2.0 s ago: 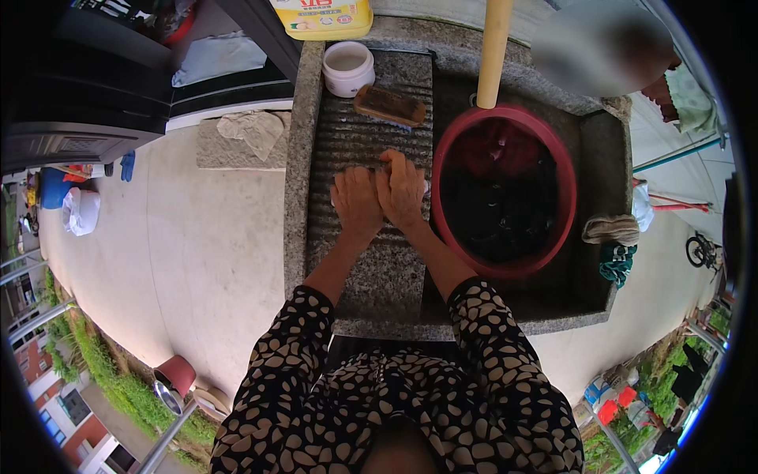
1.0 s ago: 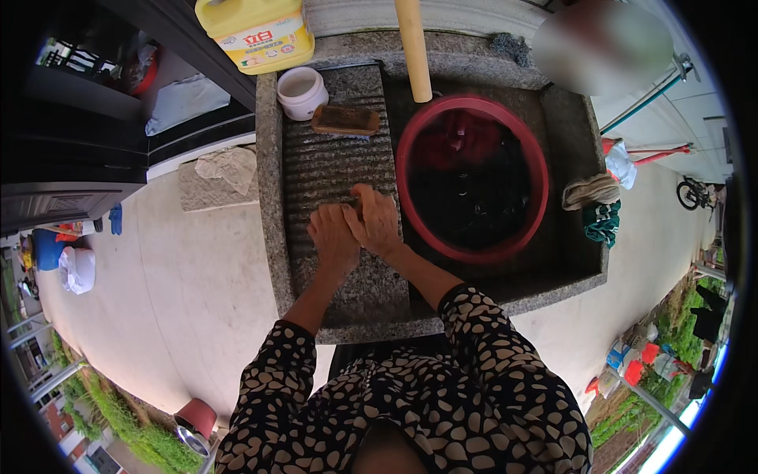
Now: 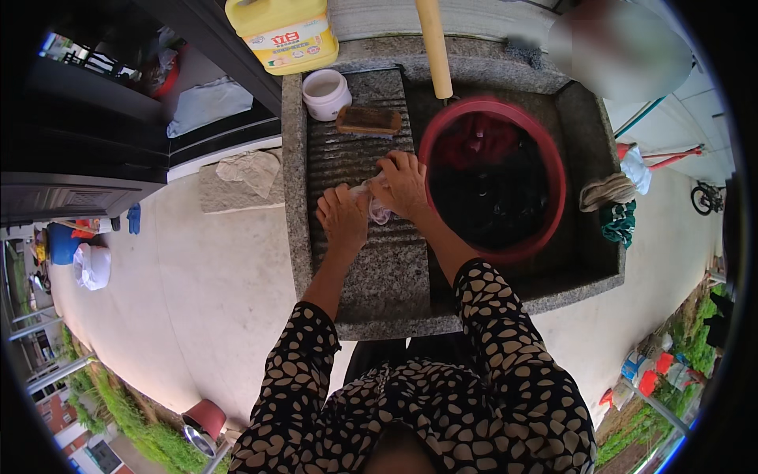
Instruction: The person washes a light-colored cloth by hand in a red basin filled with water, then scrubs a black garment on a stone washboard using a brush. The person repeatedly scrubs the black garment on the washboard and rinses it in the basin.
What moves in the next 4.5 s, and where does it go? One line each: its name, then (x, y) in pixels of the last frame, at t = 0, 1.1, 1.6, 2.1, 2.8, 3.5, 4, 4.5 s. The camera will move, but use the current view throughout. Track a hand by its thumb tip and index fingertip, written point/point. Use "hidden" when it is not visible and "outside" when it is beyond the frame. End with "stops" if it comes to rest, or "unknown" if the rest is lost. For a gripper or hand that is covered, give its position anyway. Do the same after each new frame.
light pink cloth: (372, 199) (483, 159) (470, 177) (528, 152) (446, 166) (493, 159) (460, 172) (454, 171)
left hand: (360, 196)/(345, 187) (433, 167)/(420, 150) (449, 203)/(451, 178) (439, 162)/(439, 168) (387, 158)/(404, 160) (425, 139)/(452, 147) (434, 167)/(429, 158) (452, 177)/(437, 154)
right hand: (375, 183)/(382, 164) (540, 160)/(549, 146) (478, 183)/(475, 169) (586, 121)/(574, 125) (476, 184)/(478, 174) (539, 134)/(538, 131) (479, 193)/(480, 183) (484, 171)/(489, 158)

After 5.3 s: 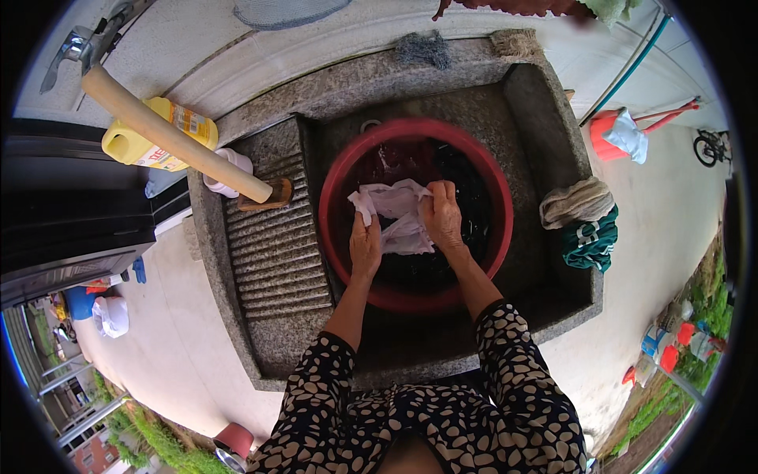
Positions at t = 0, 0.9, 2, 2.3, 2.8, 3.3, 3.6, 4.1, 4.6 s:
light pink cloth: (396, 213) (367, 227) (385, 221) (355, 239) (395, 234) (407, 244) (399, 265) (422, 219) (382, 246)
left hand: (374, 217)/(369, 208) (344, 223)/(376, 211) (358, 220)/(382, 224) (342, 225)/(360, 225) (369, 214)/(397, 208) (390, 203)/(408, 204) (377, 210)/(391, 224) (390, 215)/(401, 223) (376, 227)/(390, 228)
right hand: (429, 196)/(428, 184) (332, 248)/(349, 247) (390, 228)/(387, 222) (333, 260)/(348, 260) (400, 188)/(405, 184) (387, 184)/(399, 200) (380, 214)/(389, 216) (446, 200)/(440, 188) (376, 227)/(386, 231)

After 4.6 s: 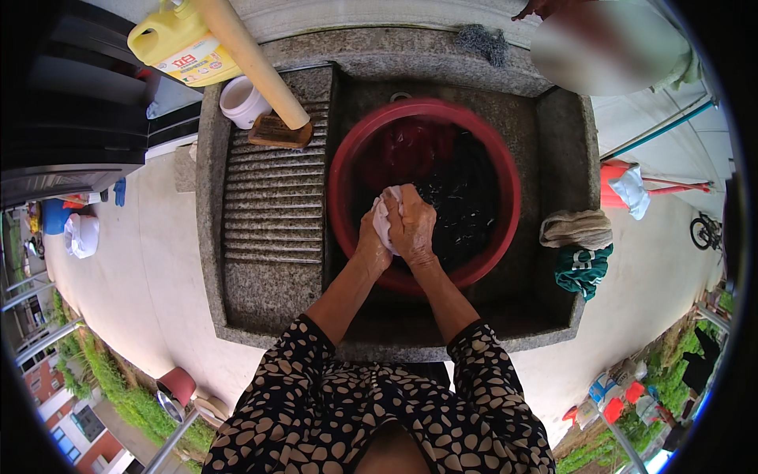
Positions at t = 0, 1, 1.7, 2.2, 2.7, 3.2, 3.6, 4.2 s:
light pink cloth: (386, 216) (407, 179) (410, 191) (401, 195) (375, 199) (416, 179) (412, 190) (377, 182)
left hand: (384, 196)/(398, 200) (362, 164)/(395, 161) (368, 175)/(370, 176) (357, 174)/(382, 184) (386, 187)/(398, 175) (394, 187)/(378, 178) (376, 186)/(367, 188) (343, 155)/(323, 149)
right hand: (387, 194)/(395, 201) (421, 190)/(415, 180) (465, 172)/(472, 166) (421, 208)/(414, 200) (367, 178)/(386, 187) (438, 183)/(449, 167) (462, 183)/(458, 176) (415, 199)/(413, 182)

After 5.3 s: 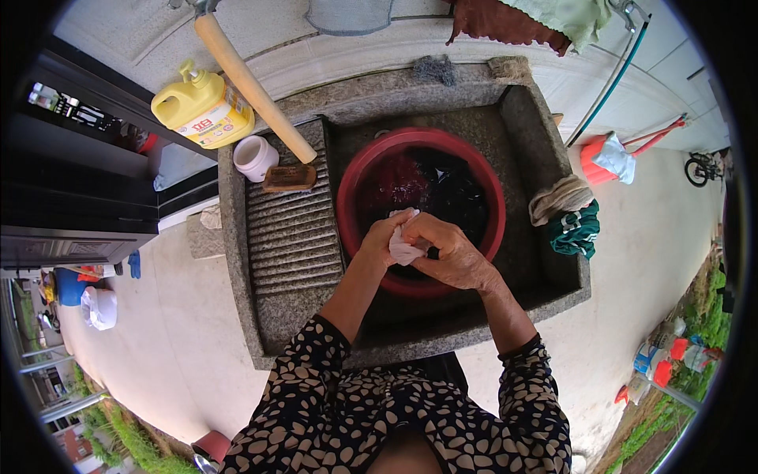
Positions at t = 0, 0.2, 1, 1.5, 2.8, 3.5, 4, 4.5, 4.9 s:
light pink cloth: (404, 242) (414, 221) (386, 252) (366, 274) (454, 226) (466, 287) (451, 257) (432, 263) (487, 240)
left hand: (405, 208)/(417, 212) (396, 219)/(408, 213) (426, 254)/(412, 240) (388, 259)/(392, 273) (465, 230)/(449, 221) (480, 300)/(496, 289) (453, 259)/(442, 256) (425, 262)/(418, 246) (480, 269)/(473, 239)
right hand: (413, 260)/(406, 239) (434, 199)/(434, 190) (417, 208)/(413, 211) (404, 281)/(357, 253) (461, 221)/(452, 205) (465, 258)/(458, 252) (459, 250)/(459, 244) (438, 271)/(438, 260) (501, 247)/(501, 227)

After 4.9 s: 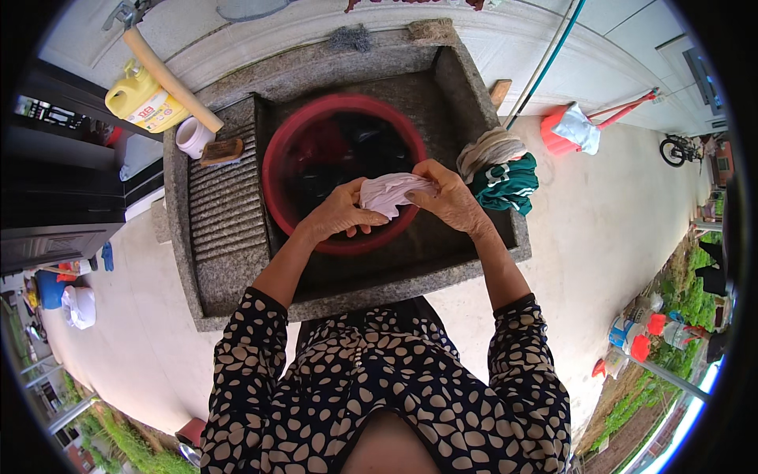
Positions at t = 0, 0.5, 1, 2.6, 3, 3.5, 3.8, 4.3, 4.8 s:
light pink cloth: (393, 192) (513, 170) (500, 169) stops
black garment: (332, 180) (332, 180) (332, 180) (341, 193) (374, 167) (359, 204) (359, 195) (331, 169) (265, 221)
left hand: (386, 221)/(383, 193) (491, 187)/(482, 169) (384, 190)/(370, 163) (344, 231)/(339, 194) (357, 196)/(346, 192) (342, 199)/(332, 188) (335, 189)/(327, 190) (278, 166)/(271, 159) (223, 269)/(218, 267)
right hand: (409, 199)/(411, 179) (541, 178)/(546, 159) (516, 155)/(519, 138) (360, 177)/(357, 172) (400, 132)/(397, 132) (373, 188)/(376, 167) (386, 185)/(390, 174) (396, 140)/(392, 130) (236, 166)/(232, 150)

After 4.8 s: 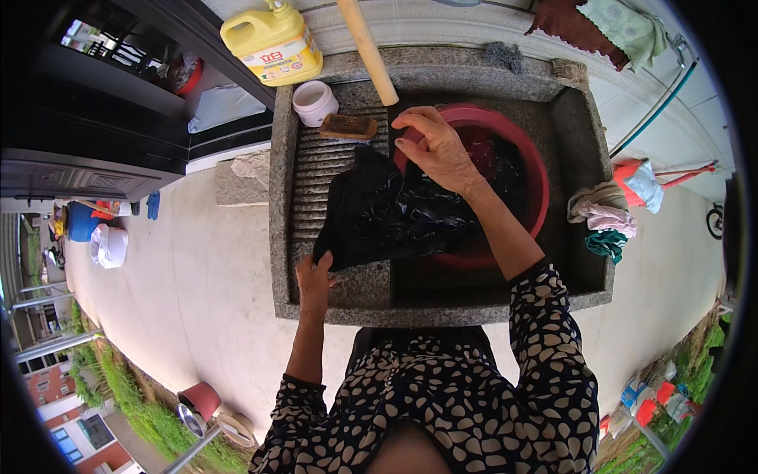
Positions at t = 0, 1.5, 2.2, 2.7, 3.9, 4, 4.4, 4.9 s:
black garment: (381, 213) (342, 200) (346, 205) (334, 202) (341, 226) (339, 226) (351, 223) (351, 220)
wooden scrub brush: (348, 127) (348, 127) (348, 127) (348, 127) (348, 127) (348, 127) (348, 130) (375, 146)
left hand: (328, 254)/(320, 250) (347, 225)/(318, 196) (354, 235)/(317, 204) (351, 261)/(325, 233) (359, 293)/(356, 285) (360, 296)/(358, 289) (360, 302)/(359, 290) (365, 305)/(363, 281)
right hand: (400, 150)/(400, 132) (373, 244)/(369, 223) (334, 127)/(337, 119) (335, 218)/(338, 216) (337, 234)/(332, 210) (344, 221)/(337, 199) (343, 150)/(333, 123) (361, 167)/(360, 143)

